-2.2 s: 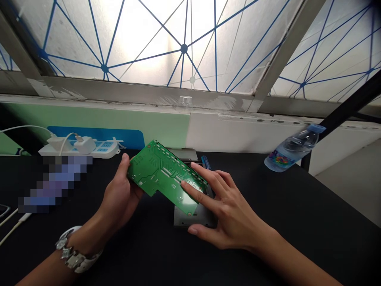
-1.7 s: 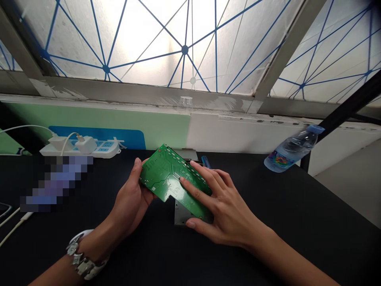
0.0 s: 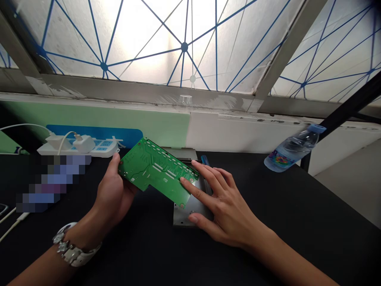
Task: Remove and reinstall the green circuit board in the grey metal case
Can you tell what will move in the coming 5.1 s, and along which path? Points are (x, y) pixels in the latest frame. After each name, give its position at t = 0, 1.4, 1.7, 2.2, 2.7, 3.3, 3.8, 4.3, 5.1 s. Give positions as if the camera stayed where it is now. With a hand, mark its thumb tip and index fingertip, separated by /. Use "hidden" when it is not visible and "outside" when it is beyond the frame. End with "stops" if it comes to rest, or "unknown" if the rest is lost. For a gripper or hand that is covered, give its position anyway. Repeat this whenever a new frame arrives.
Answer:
green circuit board: (160, 171) (167, 173) (171, 179) (173, 178) (180, 182) (182, 180) (187, 173) (186, 173) (183, 178)
right hand: (189, 214)/(181, 181) (200, 194)/(196, 165) (195, 188)/(194, 189) (203, 182)/(198, 185) (203, 177)/(217, 191) (207, 171)/(215, 187) (212, 168)/(218, 184) (211, 169)/(217, 185) (206, 173)/(213, 189)

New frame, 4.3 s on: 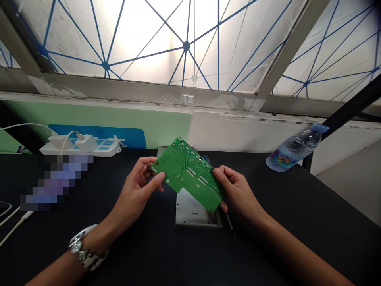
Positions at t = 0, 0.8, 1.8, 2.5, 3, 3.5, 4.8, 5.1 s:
green circuit board: (188, 173) (185, 177) (183, 169) (179, 173) (179, 174) (179, 180) (184, 175) (184, 175)
left hand: (166, 172)/(162, 162) (175, 192)/(160, 157) (163, 170)/(157, 151) (141, 158)/(157, 158) (140, 157)/(156, 158) (140, 159)/(161, 163) (146, 160)/(163, 156) (143, 160)/(151, 152)
right hand: (213, 169)/(219, 185) (209, 173)/(215, 189) (208, 183)/(207, 178) (213, 182)/(207, 172) (212, 183)/(206, 172) (208, 190)/(207, 182) (215, 184)/(214, 171) (227, 177)/(215, 174)

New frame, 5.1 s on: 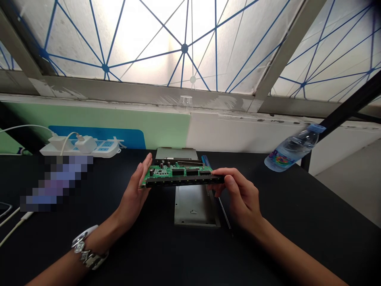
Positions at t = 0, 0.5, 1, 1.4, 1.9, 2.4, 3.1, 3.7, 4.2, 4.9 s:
green circuit board: (182, 176) (180, 175) (188, 178) (184, 190) (182, 184) (180, 191) (180, 195) (181, 178) (181, 182) (185, 190)
left hand: (141, 160)/(150, 153) (144, 162)/(150, 155) (173, 177)/(169, 170) (173, 178)/(169, 188) (173, 180)/(173, 186) (180, 183)/(182, 174) (172, 184)/(183, 174) (168, 176)/(176, 164) (164, 179)/(178, 164) (180, 194)/(182, 169)
right hand: (225, 177)/(213, 174) (219, 175)/(213, 173) (216, 170)/(218, 155) (211, 176)/(213, 155) (206, 195)/(200, 159) (203, 233)/(195, 165) (179, 266)/(187, 175) (197, 218)/(198, 167) (195, 194)/(194, 165) (192, 202)/(189, 167)

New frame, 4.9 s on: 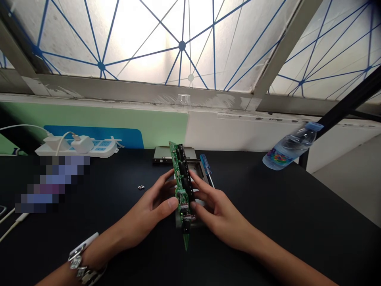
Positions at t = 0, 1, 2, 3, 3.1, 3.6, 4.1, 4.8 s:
green circuit board: (183, 189) (183, 170) (185, 166) (190, 190) (190, 189) (187, 189) (188, 190) (191, 194)
left hand: (177, 194)/(179, 168) (167, 175)/(185, 196) (166, 178)/(173, 176) (169, 196)/(164, 158) (168, 193)/(164, 157) (168, 189)/(162, 153) (169, 193)/(167, 157) (172, 198)/(171, 161)
right hand: (190, 201)/(186, 166) (198, 184)/(199, 168) (208, 182)/(195, 164) (210, 183)/(198, 166) (209, 185)/(198, 166) (200, 187)/(196, 166) (192, 193)/(193, 169) (192, 191)/(194, 183)

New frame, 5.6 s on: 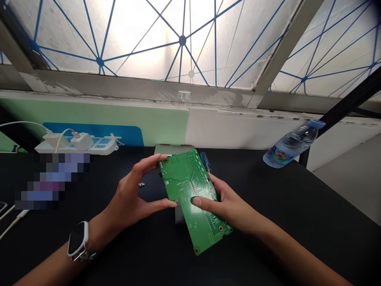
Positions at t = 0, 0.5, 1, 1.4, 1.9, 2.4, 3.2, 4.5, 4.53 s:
green circuit board: (195, 198) (195, 199) (195, 200) (191, 201) (187, 202) (187, 203) (187, 188) (188, 176) (188, 174)
left hand: (174, 203)/(163, 155) (171, 196)/(170, 170) (171, 195)/(168, 169) (169, 189)/(162, 159) (172, 186)/(158, 153) (187, 203)/(177, 157) (173, 180)/(173, 168) (177, 184)/(174, 197) (176, 184)/(174, 195)
right hand: (194, 199)/(188, 177) (198, 206)/(185, 178) (199, 211)/(184, 175) (203, 229)/(187, 164) (195, 226)/(184, 166) (188, 243)/(181, 166) (195, 190)/(186, 189) (199, 177)/(200, 185) (200, 177)/(200, 183)

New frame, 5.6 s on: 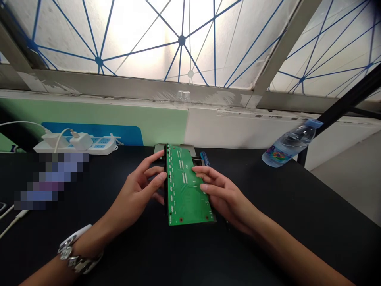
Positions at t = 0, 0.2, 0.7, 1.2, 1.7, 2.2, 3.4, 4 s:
green circuit board: (186, 186) (181, 183) (190, 170) (193, 178) (186, 177) (187, 181) (192, 193) (193, 193)
grey metal case tray: (193, 206) (193, 206) (193, 206) (193, 206) (193, 206) (197, 213) (194, 197) (194, 196)
left hand: (170, 172)/(166, 152) (167, 171)/(161, 149) (168, 187)/(182, 160) (169, 171)/(173, 165) (166, 170)/(173, 165) (171, 177)/(175, 170) (181, 192)/(181, 191) (180, 191)/(181, 191)
right hand: (200, 185)/(194, 170) (197, 190)/(192, 170) (203, 210)/(187, 161) (201, 185)/(188, 170) (193, 187)/(188, 164) (199, 187)/(201, 158) (207, 192)/(198, 180) (211, 192)/(201, 181)

